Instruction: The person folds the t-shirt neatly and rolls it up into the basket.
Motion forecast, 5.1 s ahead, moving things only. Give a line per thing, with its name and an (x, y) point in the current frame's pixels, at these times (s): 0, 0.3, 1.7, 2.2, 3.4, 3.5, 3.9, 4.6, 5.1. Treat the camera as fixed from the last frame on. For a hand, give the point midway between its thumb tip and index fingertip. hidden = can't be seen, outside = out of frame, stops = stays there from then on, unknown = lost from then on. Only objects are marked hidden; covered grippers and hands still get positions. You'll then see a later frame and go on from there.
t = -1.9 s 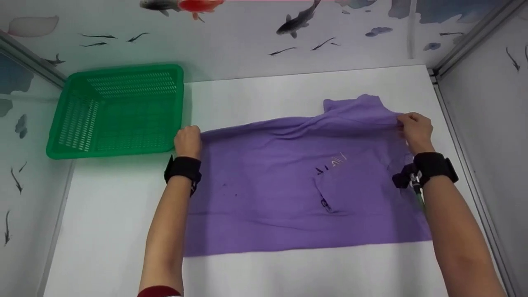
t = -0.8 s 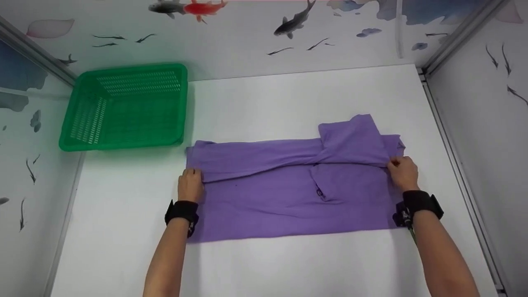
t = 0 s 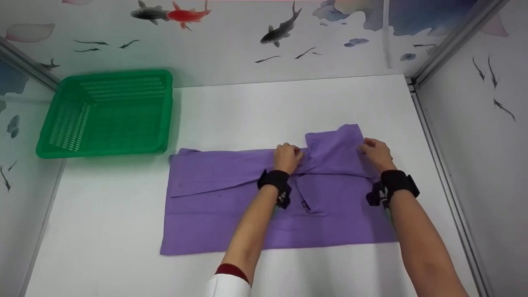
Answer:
purple t-shirt: (285, 198) (278, 199) (288, 201) (288, 198) (268, 173) (268, 173) (275, 177) (303, 182) (311, 181)
left hand: (303, 151) (319, 151) (285, 204) (228, 198) (223, 192) (221, 192) (230, 200) (270, 174) (293, 155)
right hand: (366, 143) (366, 143) (356, 221) (316, 209) (296, 172) (287, 183) (293, 187) (329, 197) (316, 213)

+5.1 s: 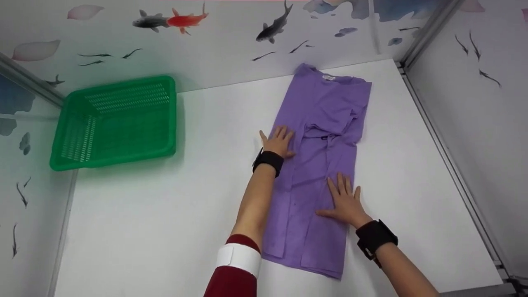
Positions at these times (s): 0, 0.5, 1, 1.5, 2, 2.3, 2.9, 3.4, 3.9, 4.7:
purple t-shirt: (318, 167) (300, 171) (284, 173) (283, 175) (282, 177) (281, 176) (280, 171) (277, 163) (277, 153) (277, 152)
left hand: (297, 144) (279, 152) (259, 162) (261, 199) (262, 267) (260, 269) (254, 254) (247, 225) (252, 197) (245, 192)
right hand: (327, 196) (326, 192) (313, 188) (315, 201) (340, 251) (341, 253) (342, 242) (340, 212) (327, 183) (336, 178)

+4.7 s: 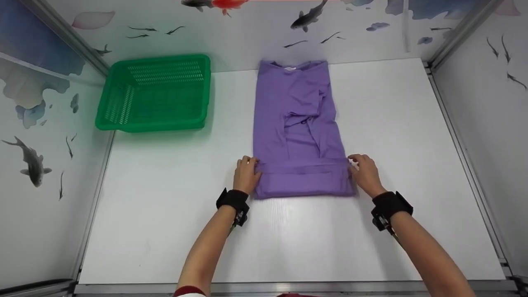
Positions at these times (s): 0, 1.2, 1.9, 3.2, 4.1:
purple t-shirt: (299, 134) (300, 146) (298, 130) (297, 129) (296, 142)
left hand: (265, 167) (268, 205) (265, 156) (268, 179) (261, 172)
right hand: (352, 164) (354, 202) (352, 152) (344, 174) (351, 170)

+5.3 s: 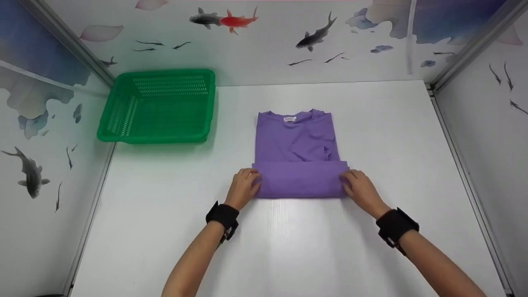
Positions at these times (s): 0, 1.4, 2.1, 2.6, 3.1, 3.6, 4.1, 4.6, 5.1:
purple t-shirt: (299, 157) (297, 172) (298, 171) (297, 170) (298, 196) (298, 179) stops
left hand: (265, 180) (263, 165) (264, 184) (262, 191) (261, 206) (262, 165) (260, 165) (265, 182) (265, 177)
right hand: (346, 180) (345, 169) (345, 184) (340, 192) (348, 208) (343, 164) (342, 161) (341, 182) (339, 179)

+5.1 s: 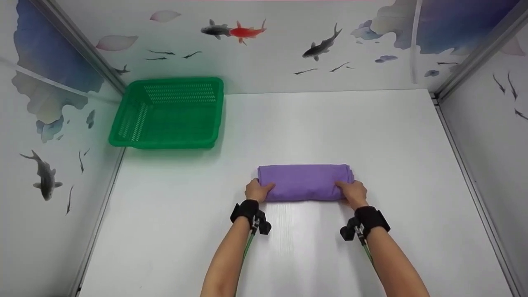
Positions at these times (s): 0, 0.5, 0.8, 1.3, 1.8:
purple t-shirt: (305, 182) (297, 172) (267, 148) (199, 115) (170, 120)
left hand: (271, 183) (261, 169) (231, 146) (168, 111) (140, 115)
right hand: (345, 186) (336, 176) (309, 153) (240, 120) (202, 121)

